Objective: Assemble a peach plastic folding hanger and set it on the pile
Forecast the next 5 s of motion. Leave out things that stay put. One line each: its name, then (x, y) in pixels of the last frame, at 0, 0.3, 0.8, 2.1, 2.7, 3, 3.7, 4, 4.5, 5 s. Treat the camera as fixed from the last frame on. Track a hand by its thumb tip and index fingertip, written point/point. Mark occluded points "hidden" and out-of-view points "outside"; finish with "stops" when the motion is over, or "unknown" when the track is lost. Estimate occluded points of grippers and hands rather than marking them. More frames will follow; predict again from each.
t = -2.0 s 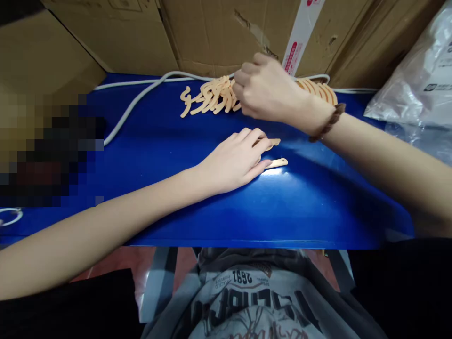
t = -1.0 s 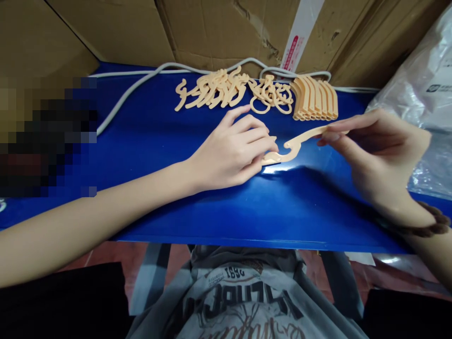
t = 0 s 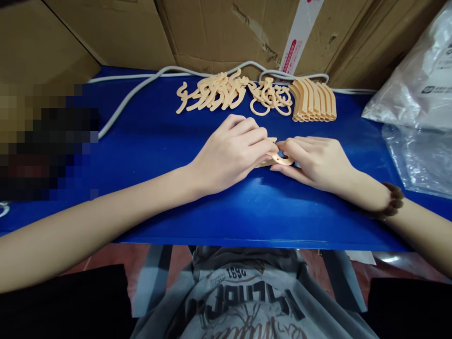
peach folding hanger body with ring hook: (270, 141) (269, 140) (269, 139) (265, 133) (267, 134) stops
peach S-curved hanger link: (284, 158) (278, 160) (286, 150) (290, 148) (292, 151) stops
peach curved hanger arm sleeve: (263, 164) (264, 165) (262, 167) (264, 154) stops
left hand: (273, 153)/(271, 150) (270, 156)/(276, 144) (268, 173)/(262, 168) (271, 158)/(261, 160) (271, 162)/(268, 158) stops
right hand: (272, 168)/(278, 154) (270, 167)/(282, 161) (279, 152)/(297, 159) (271, 152)/(284, 154) (272, 152)/(288, 158) (272, 153)/(285, 157) (275, 152)/(296, 159) (278, 150)/(297, 159) (275, 153)/(289, 160) (272, 155)/(288, 158)

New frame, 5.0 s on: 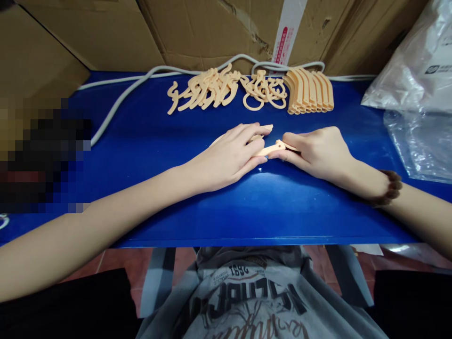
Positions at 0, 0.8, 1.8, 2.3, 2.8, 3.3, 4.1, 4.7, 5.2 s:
left hand: (265, 160)/(265, 152) (265, 159)/(266, 152) (265, 160)/(265, 152) (265, 160)/(263, 156) (264, 164)/(263, 154) (264, 161)/(266, 154) (266, 158)/(281, 142) (266, 160)/(280, 147) (266, 161)/(280, 147)
right hand: (267, 150)/(285, 153) (270, 147)/(289, 155) (267, 151)/(286, 156) (267, 154)/(287, 158) (267, 155)/(287, 157) (273, 156)/(296, 157) (271, 153)/(285, 157) (270, 157)/(272, 153) (268, 159)/(285, 159)

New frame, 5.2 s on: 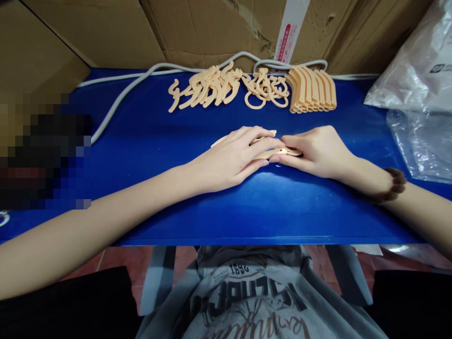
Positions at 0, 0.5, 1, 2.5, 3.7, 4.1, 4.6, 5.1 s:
left hand: (267, 161)/(282, 146) (267, 162)/(274, 145) (266, 162)/(271, 151) stops

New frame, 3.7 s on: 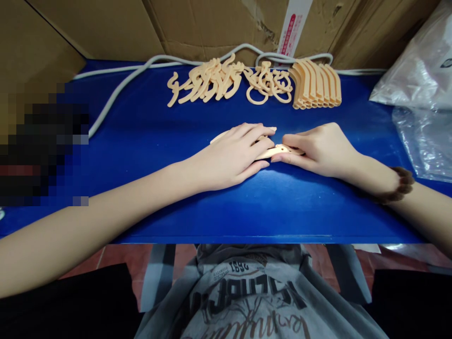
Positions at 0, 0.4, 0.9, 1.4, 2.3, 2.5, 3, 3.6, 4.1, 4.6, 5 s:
peach folding hanger body with ring hook: (267, 132) (266, 131) (266, 131) (267, 132) (270, 130) (252, 133) (258, 130) (255, 137) (249, 136) (250, 136) (253, 142)
peach S-curved hanger link: (296, 151) (295, 151) (295, 151) (296, 151) (298, 152) (299, 150) (299, 148) (303, 123) (299, 152) (300, 152) (302, 149)
peach curved hanger arm sleeve: (265, 153) (265, 154) (265, 154) (265, 155) (278, 152) (265, 154) (266, 155) (263, 163) (259, 163) (260, 162) (268, 156)
left hand: (267, 162)/(273, 149) (266, 163)/(272, 149) (266, 163)/(272, 149) (265, 161)/(273, 149) (273, 155)/(275, 146) (262, 144)/(264, 137) (264, 140)/(272, 148) (260, 153)/(267, 149) (254, 147)/(266, 129) (256, 149)/(268, 131) (273, 159)/(271, 150)
right hand: (274, 160)/(297, 157) (273, 157)/(295, 157) (272, 157)/(295, 157) (273, 157)/(297, 156) (276, 159)/(299, 157) (277, 158)/(301, 157) (280, 158)/(313, 161) (291, 128)/(310, 135) (279, 161)/(281, 157) (279, 159)/(282, 155) (280, 156)/(284, 151)

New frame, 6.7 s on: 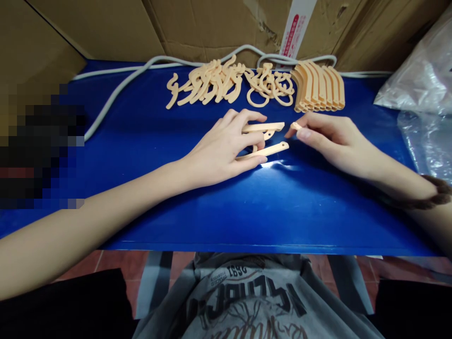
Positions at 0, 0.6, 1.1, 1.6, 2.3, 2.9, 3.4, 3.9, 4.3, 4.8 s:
peach folding hanger body with ring hook: (258, 132) (264, 133) (266, 134) (266, 134) (261, 138) (256, 132) (257, 121) (254, 122) (254, 135) (255, 136)
peach S-curved hanger link: (298, 128) (303, 142) (302, 145) (301, 160) (300, 182) (276, 158) (262, 171) (273, 165) (273, 159) (273, 153)
peach curved hanger arm sleeve: (264, 153) (269, 149) (272, 149) (271, 149) (267, 182) (267, 182) (265, 186) (269, 175) (268, 171) (262, 165)
left hand: (264, 160)/(260, 154) (267, 155)/(271, 143) (267, 157)/(279, 140) (266, 156)/(277, 141) (273, 168)/(277, 146) (273, 168)/(265, 145) (266, 146)/(265, 142) (264, 146)/(271, 122) (265, 154)/(271, 136) (263, 153)/(269, 137)
right hand: (293, 133)/(292, 143) (287, 148)/(299, 158) (288, 151)/(289, 154) (286, 150)/(293, 152) (273, 205)/(305, 182) (275, 195)/(277, 159) (277, 192)/(267, 177) (278, 179)/(266, 170) (277, 174)/(269, 170) (279, 166)/(267, 161)

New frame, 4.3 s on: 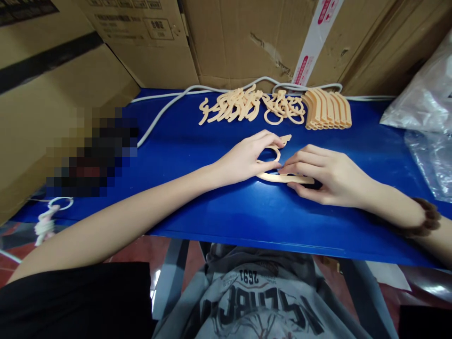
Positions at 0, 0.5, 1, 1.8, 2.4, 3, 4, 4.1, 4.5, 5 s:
peach folding hanger body with ring hook: (272, 149) (272, 150) (268, 151) (283, 171) (254, 156) (234, 139) (254, 133) (237, 133) stops
peach S-curved hanger link: (288, 169) (288, 164) (288, 159) (301, 169) (259, 148) (240, 132) (241, 128) stops
peach curved hanger arm sleeve: (284, 179) (278, 174) (271, 170) (309, 175) (261, 144) (241, 129) (242, 125) stops
left hand: (280, 165)/(285, 150) (278, 163)/(283, 150) (269, 151)/(279, 152) (266, 171)/(290, 146) (253, 168)/(244, 158) (218, 143)/(220, 141) (245, 148)/(256, 128) (263, 161)/(273, 145) (279, 177)/(286, 157) (278, 178)/(285, 159)
right hand: (291, 182)/(283, 178) (292, 175)/(281, 171) (291, 168)/(284, 165) (301, 155)/(286, 151) (290, 168)/(282, 154) (292, 165)/(283, 155) (292, 166)/(282, 155) (294, 163)/(287, 148) (316, 133)/(311, 137) (353, 115)/(348, 104)

